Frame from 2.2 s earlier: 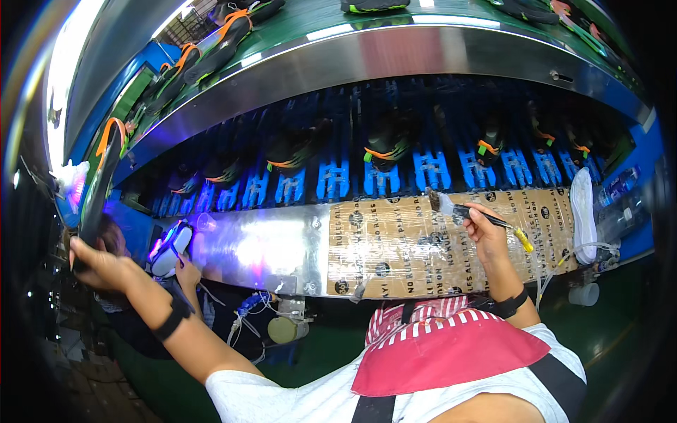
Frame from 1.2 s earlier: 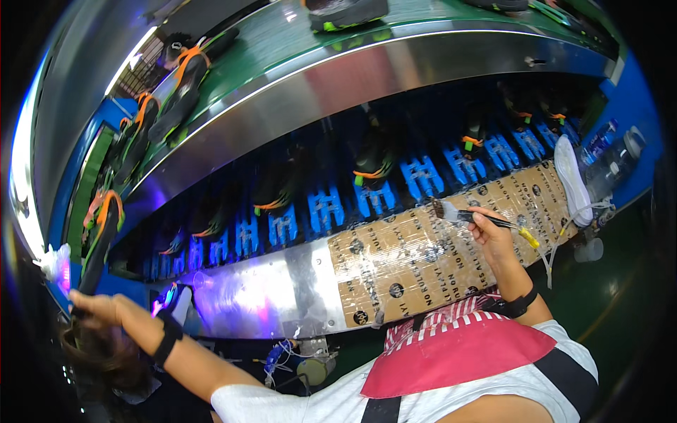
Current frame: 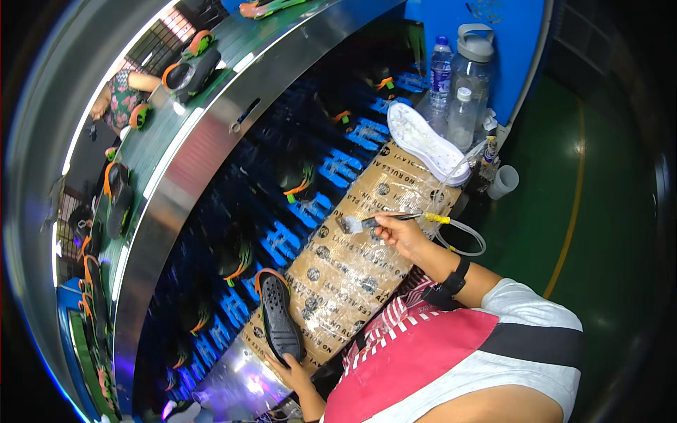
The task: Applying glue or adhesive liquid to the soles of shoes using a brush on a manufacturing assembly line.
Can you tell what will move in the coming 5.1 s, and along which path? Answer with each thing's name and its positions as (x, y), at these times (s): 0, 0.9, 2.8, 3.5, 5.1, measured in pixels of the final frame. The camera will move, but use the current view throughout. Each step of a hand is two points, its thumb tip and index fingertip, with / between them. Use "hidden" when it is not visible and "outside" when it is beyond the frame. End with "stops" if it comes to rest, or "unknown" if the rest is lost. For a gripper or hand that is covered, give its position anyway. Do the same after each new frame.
glue brush with black handle and feed tube: (376, 222) (381, 231) (379, 234) stops
left hand: (284, 355)/(264, 352) (261, 366)/(254, 363) stops

